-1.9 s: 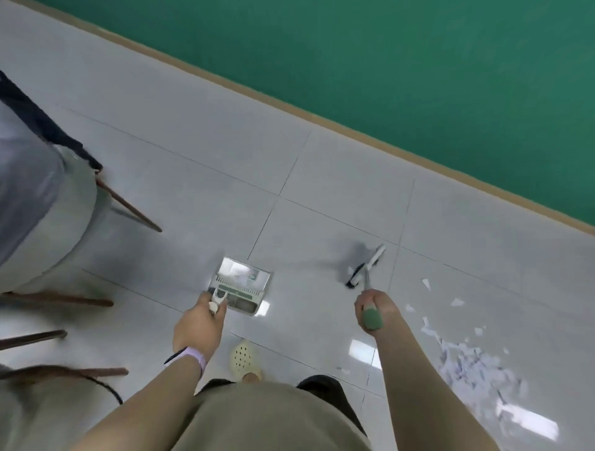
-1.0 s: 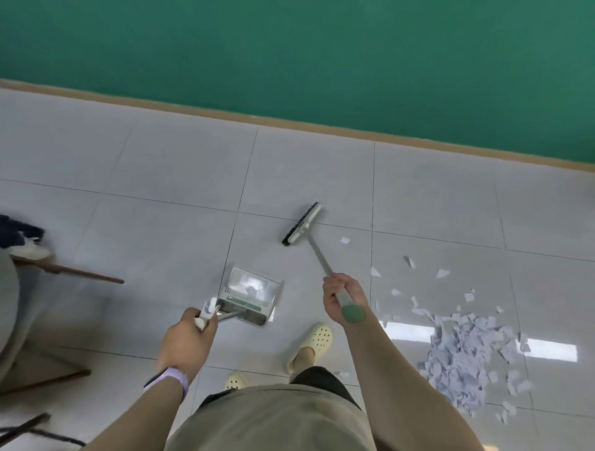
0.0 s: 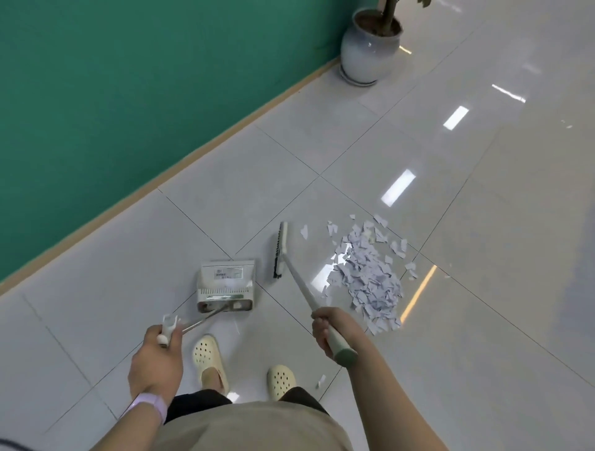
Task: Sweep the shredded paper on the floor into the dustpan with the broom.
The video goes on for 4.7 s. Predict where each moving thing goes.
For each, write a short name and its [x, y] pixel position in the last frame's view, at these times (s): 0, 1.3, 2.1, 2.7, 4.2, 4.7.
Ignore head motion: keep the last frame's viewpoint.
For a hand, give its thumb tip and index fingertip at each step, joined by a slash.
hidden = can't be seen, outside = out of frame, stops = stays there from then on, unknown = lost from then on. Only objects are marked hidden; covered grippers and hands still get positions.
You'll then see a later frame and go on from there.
white broom with green-tipped handle: [305, 290] [353, 203] [306, 322] [329, 237] [409, 273] [357, 264]
long-handled white and green dustpan: [225, 287] [271, 175] [299, 194] [307, 201] [349, 221] [346, 212]
pile of shredded white paper: [370, 276] [370, 276] [370, 276] [370, 276] [370, 276] [341, 259]
left hand: [176, 323]/[173, 340] [244, 172]/[233, 175] [290, 182]/[280, 178] [296, 182]/[287, 179] [365, 205]/[356, 200] [359, 197]/[352, 193]
right hand: [312, 319]/[318, 319] [354, 221]/[352, 222] [280, 314]/[281, 318] [312, 230]/[313, 246] [401, 288]/[398, 290] [346, 291]/[340, 296]

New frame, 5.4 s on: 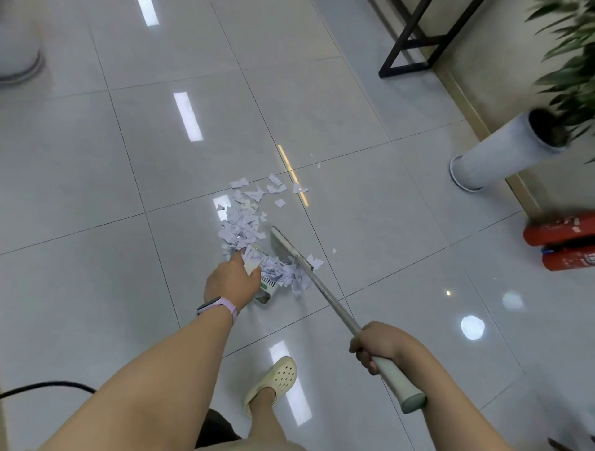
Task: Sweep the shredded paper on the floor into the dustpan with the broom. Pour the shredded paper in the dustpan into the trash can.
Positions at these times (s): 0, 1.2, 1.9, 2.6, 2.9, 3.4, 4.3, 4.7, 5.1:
white broom with green-tipped handle: [337, 307] [322, 352] [355, 335] [317, 228] [254, 142] [252, 58] outside outside outside
long-handled white and green dustpan: [266, 286] [249, 314] [261, 314] [234, 212] [190, 130] [193, 73] outside outside outside
pile of shredded white paper: [275, 268] [250, 267] [258, 264] [237, 191] [222, 146] [225, 121] hidden hidden hidden
left hand: [256, 267]/[242, 264] [212, 358]/[207, 363] [215, 357]/[207, 382] [182, 254]/[177, 286] [150, 187]/[140, 206] [169, 127]/[166, 143] outside/[237, 15] outside outside
right hand: [355, 353]/[356, 352] [340, 408]/[350, 407] [361, 382]/[372, 383] [323, 265]/[329, 267] [272, 180]/[276, 184] [284, 90]/[293, 90] outside outside outside

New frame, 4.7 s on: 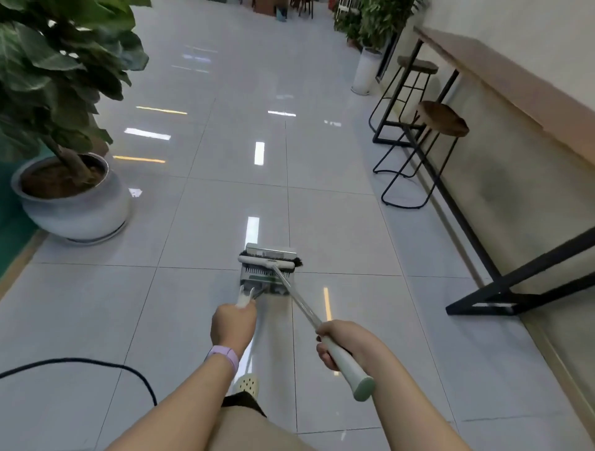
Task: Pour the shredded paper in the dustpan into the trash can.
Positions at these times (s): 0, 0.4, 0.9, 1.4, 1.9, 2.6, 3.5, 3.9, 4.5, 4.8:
white broom with green-tipped handle: [310, 313] [325, 220] [362, 150] [338, 92] [318, 50] [307, 33] outside outside outside outside
long-handled white and green dustpan: [267, 275] [296, 196] [337, 142] [313, 89] [298, 52] [293, 36] outside outside outside outside
left hand: [250, 298]/[247, 324] [278, 214]/[275, 230] [325, 149]/[326, 161] [304, 93]/[305, 101] [291, 55]/[291, 63] [287, 39]/[289, 45] [261, 2]/[260, 7] outside outside outside
right hand: [319, 338]/[322, 342] [328, 232]/[329, 239] [366, 155]/[365, 161] [341, 96]/[340, 99] [321, 52]/[319, 55] [309, 31]/[308, 37] outside outside outside outside

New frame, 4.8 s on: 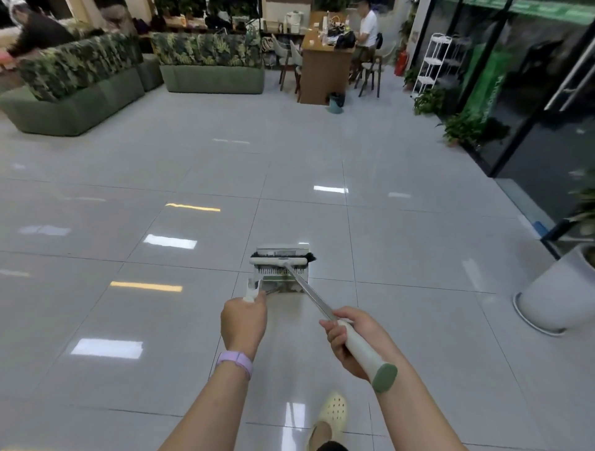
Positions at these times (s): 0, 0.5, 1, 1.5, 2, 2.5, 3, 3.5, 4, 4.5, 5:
white broom with green-tipped handle: [324, 308] [349, 195] [340, 144] [338, 110] [340, 82] [332, 66] [340, 63] [342, 54] [341, 45] [354, 37] [357, 38]
long-handled white and green dustpan: [280, 272] [317, 189] [318, 141] [322, 107] [324, 81] [319, 65] [331, 57] [333, 48] [334, 39] [344, 35] [346, 38]
left hand: [260, 290]/[259, 317] [302, 196]/[301, 210] [308, 145]/[306, 153] [314, 111]/[313, 121] [320, 85]/[319, 92] [316, 68]/[314, 72] [325, 60]/[324, 63] [329, 50]/[328, 54] [330, 41]/[328, 44] [339, 37]/[337, 39] [341, 38]/[339, 39]
right hand: [327, 314]/[320, 323] [356, 196]/[350, 204] [344, 145]/[340, 150] [340, 113]/[338, 114] [342, 82]/[339, 86] [334, 66]/[331, 69] [340, 65]/[338, 66] [341, 57]/[342, 56] [341, 48]/[341, 46] [354, 41]/[356, 37] [357, 40]/[359, 38]

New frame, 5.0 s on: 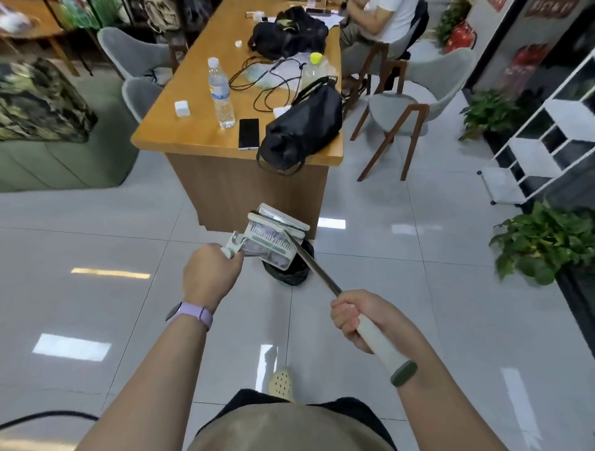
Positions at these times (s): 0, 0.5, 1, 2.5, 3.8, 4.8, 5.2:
white broom with green-tipped handle: [335, 288] [374, 252] [422, 253] [461, 265] [462, 274] [470, 279] [471, 280]
long-handled white and green dustpan: [272, 240] [309, 227] [345, 228] [297, 231] [307, 224] [311, 228] [311, 231]
pile of shredded white paper: hidden hidden [369, 221] [325, 225] [348, 216] [358, 223] [357, 227]
left hand: [239, 248]/[226, 269] [291, 246]/[273, 271] [359, 273]/[369, 288] [346, 311]/[347, 317] [346, 315]/[353, 319] [339, 334]/[347, 336] [340, 337]/[346, 344]
right hand: [332, 307]/[347, 302] [377, 271]/[392, 261] [424, 271]/[440, 260] [508, 295]/[479, 289] [498, 305]/[484, 302] [510, 308]/[486, 304] [513, 308]/[488, 304]

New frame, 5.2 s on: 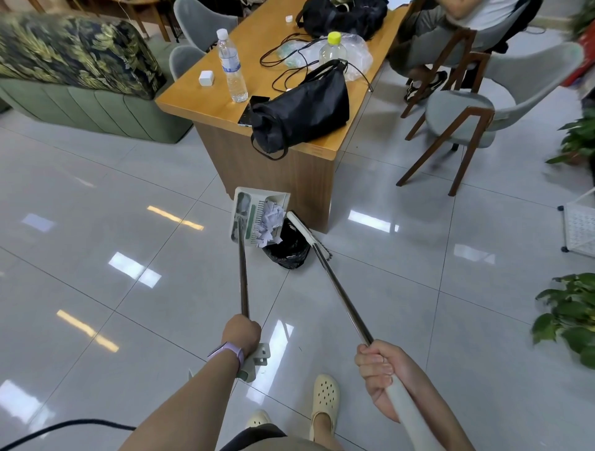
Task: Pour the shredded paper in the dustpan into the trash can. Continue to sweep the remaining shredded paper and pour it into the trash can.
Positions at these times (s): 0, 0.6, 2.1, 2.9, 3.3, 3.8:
white broom with green-tipped handle: [354, 314] [355, 314] [358, 331] [362, 328] [354, 324] [352, 316]
long-handled white and green dustpan: [257, 218] [261, 214] [268, 195] [267, 196] [266, 196] [239, 204]
pile of shredded white paper: [271, 222] [278, 229] [277, 226] [287, 245] stops
left hand: [248, 328]/[251, 337] [246, 323]/[246, 327] [225, 331]/[226, 327] [220, 334]/[221, 331] [218, 335]/[219, 332] [209, 345]/[214, 342]
right hand: [370, 361]/[370, 348] [363, 352]/[371, 349] [367, 370]/[373, 359] [366, 364]/[374, 354] [354, 364]/[367, 359] [355, 356]/[368, 354]

